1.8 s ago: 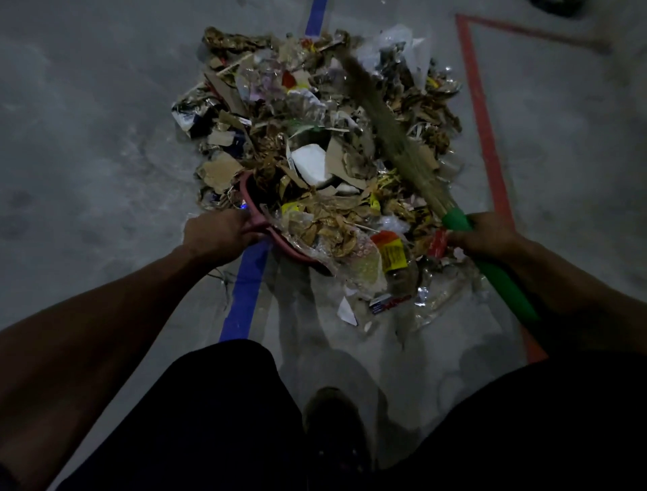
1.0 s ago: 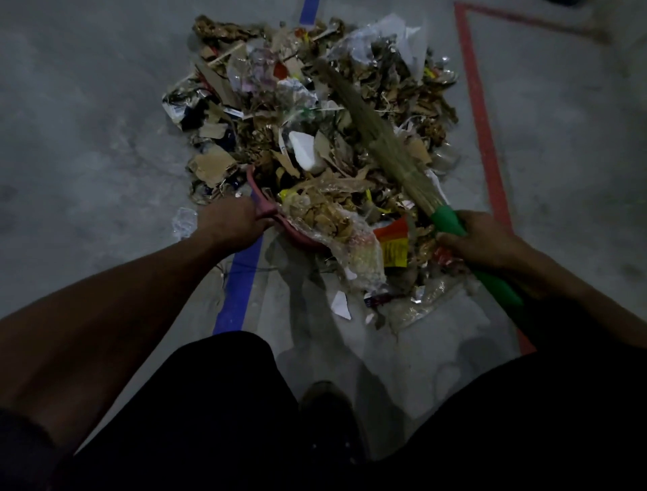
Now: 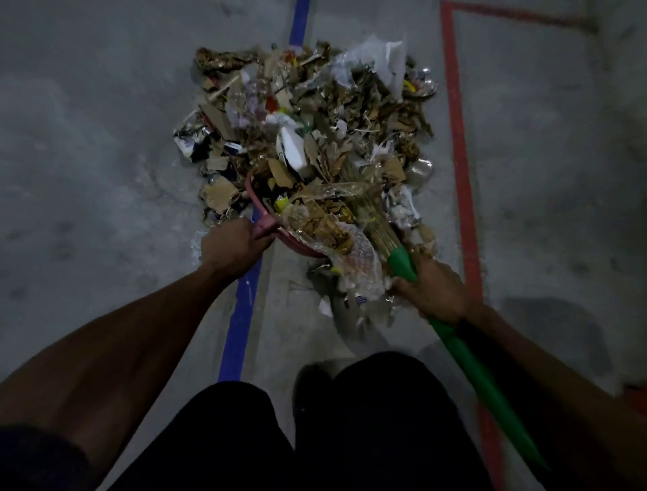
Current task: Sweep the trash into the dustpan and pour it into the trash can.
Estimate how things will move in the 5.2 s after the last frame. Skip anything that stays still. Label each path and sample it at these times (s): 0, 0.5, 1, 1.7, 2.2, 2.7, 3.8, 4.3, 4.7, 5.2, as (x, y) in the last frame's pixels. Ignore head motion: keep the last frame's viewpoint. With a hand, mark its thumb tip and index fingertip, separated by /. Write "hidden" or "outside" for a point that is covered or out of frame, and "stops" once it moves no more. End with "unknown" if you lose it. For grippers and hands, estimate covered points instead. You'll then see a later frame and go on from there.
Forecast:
red plastic dustpan: (293, 213) outside hidden hidden hidden hidden outside outside outside outside
grass broom with green handle: (394, 253) outside hidden hidden hidden hidden outside outside outside outside
clump of cardboard scraps and clear plastic: (318, 208) (305, 147) (297, 182) (615, 402) outside outside outside outside outside outside
left hand: (272, 232)/(250, 238) (173, 86)/(49, 123) unknown

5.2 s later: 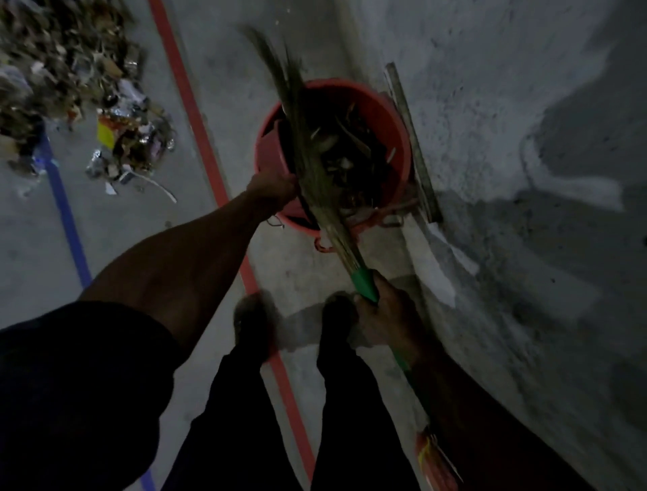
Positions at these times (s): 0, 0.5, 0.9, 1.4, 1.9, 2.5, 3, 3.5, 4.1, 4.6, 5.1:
red plastic dustpan: (281, 170) (273, 173) (266, 169) (238, 202) (130, 328) outside outside outside (198, 132) (210, 145) (215, 143)
grass broom with green handle: (358, 271) (375, 245) (353, 266) (353, 256) (333, 333) (129, 475) (95, 299) (219, 215) (319, 199) (357, 194) (349, 193)
left hand: (297, 177)/(288, 198) (270, 179)/(258, 201) (277, 179)/(268, 197) (234, 213)/(230, 245) (122, 353)/(143, 377) outside outside outside (137, 219)/(149, 206) (195, 205)/(187, 218) (179, 235)/(184, 221)
right hand: (355, 296)/(366, 271) (374, 267)/(384, 253) (353, 292)/(364, 268) (351, 279)/(365, 267) (325, 364)/(338, 340) outside/(155, 480) (90, 328)/(116, 325) (188, 235)/(222, 230) (301, 221)/(327, 207) (340, 218)/(354, 212) (333, 217)/(345, 207)

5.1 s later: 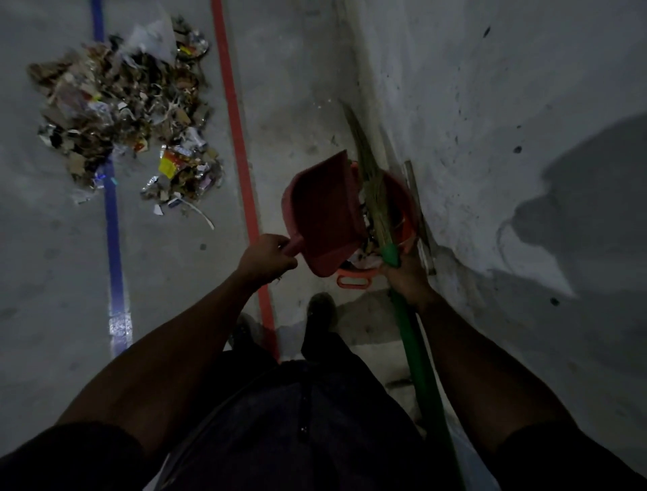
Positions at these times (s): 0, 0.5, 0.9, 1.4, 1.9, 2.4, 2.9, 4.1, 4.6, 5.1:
red plastic dustpan: (323, 214) (328, 210) (322, 231) (224, 236) (5, 250) outside outside (46, 147) (42, 150) (37, 147)
grass broom with green handle: (389, 251) (391, 278) (405, 275) (346, 252) (201, 248) (101, 188) (11, 106) (111, 199) (82, 184) (80, 214)
pile of paper and plastic scraps: (126, 106) (126, 106) (126, 106) (126, 106) (126, 106) (126, 106) (126, 106) (126, 106) (105, 102) (109, 106)
left hand: (291, 264)/(293, 256) (322, 237)/(312, 245) (311, 255)/(305, 269) (223, 300)/(223, 297) (47, 317)/(36, 322) outside outside (28, 180)/(28, 175) (31, 179)/(24, 178) (24, 177)/(23, 177)
right hand: (379, 265)/(384, 259) (385, 291)/(391, 279) (392, 291)/(396, 291) (338, 278)/(341, 270) (208, 277)/(210, 273) (111, 217)/(110, 214) (18, 132)/(18, 129) (94, 204)/(111, 208) (62, 196)/(80, 193) (58, 223)/(71, 224)

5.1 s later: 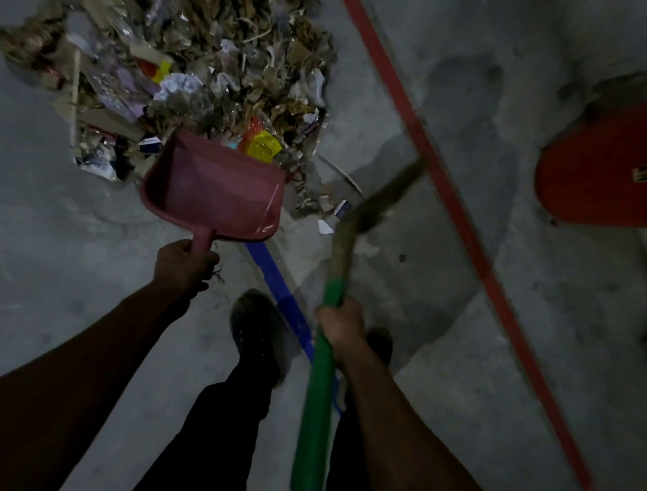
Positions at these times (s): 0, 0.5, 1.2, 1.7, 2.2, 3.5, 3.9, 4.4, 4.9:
red plastic dustpan: (214, 187) (183, 195) (169, 204) (106, 216) (47, 293) (234, 254) (248, 256) (229, 228) (215, 199)
grass broom with green handle: (336, 283) (337, 278) (283, 244) (235, 181) (198, 272) (336, 141) (311, 155) (268, 128) (242, 86)
pile of paper and plastic scraps: (192, 76) (192, 76) (192, 76) (192, 76) (192, 76) (192, 76) (192, 76) (192, 76) (205, 79)
left hand: (217, 254)/(212, 254) (192, 266)/(187, 264) (177, 274)/(172, 271) (140, 277)/(137, 285) (101, 319)/(96, 329) (267, 283)/(271, 292) (266, 284)/(274, 295) (233, 253)/(240, 263) (216, 218)/(222, 230)
right hand: (318, 313)/(323, 305) (308, 311)/(316, 301) (252, 283)/(258, 271) (222, 232)/(228, 214) (212, 295)/(220, 284) (372, 160)/(359, 149) (337, 176)/(334, 161) (288, 146)/(280, 132) (262, 103)/(254, 86)

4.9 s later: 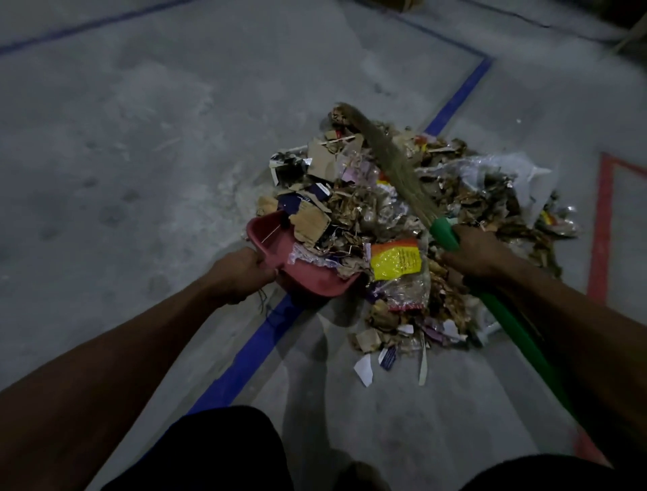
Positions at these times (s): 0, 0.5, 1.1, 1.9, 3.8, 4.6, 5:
red plastic dustpan: (301, 255) (301, 255) (317, 252) (323, 250) (319, 299) (351, 309) (355, 304)
grass broom with green handle: (440, 227) (443, 232) (451, 239) (439, 255) (509, 415) (486, 384) (467, 348)
pile of paper and plastic scraps: (409, 213) (407, 217) (402, 217) (397, 213) (393, 223) (396, 212) (403, 194)
left hand: (279, 266)/(266, 280) (277, 263)/(259, 278) (301, 263)/(282, 268) (301, 261)/(284, 257) (269, 308)/(262, 293) (314, 322)/(291, 309) (329, 317)/(306, 308)
right hand: (439, 254)/(448, 240) (446, 263)/(449, 231) (460, 266)/(459, 242) (447, 281)/(446, 254) (510, 469)/(524, 433) (482, 433)/(504, 388) (468, 387)/(481, 345)

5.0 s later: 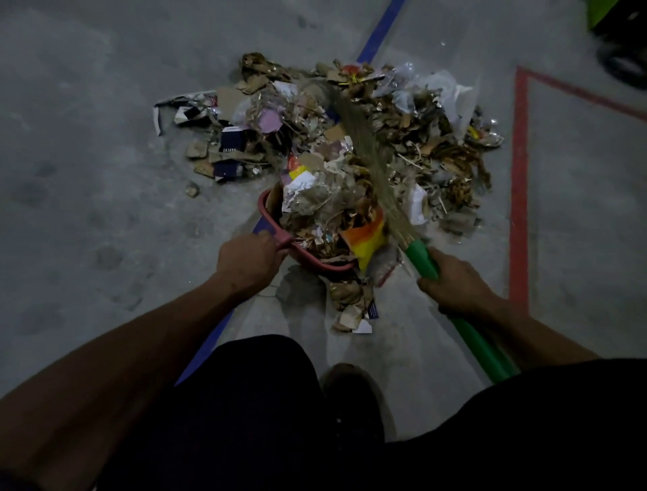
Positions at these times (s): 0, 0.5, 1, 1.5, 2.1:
red plastic dustpan: (311, 231) (323, 218) (384, 44) hidden hidden
grass broom with green handle: (414, 248) (414, 250) (571, 116) hidden hidden
left hand: (289, 247)/(266, 245) (299, 238)/(275, 243) (330, 103)/(288, 104) unknown
right hand: (418, 278)/(426, 244) (421, 285)/(428, 246) (613, 176)/(590, 113) unknown

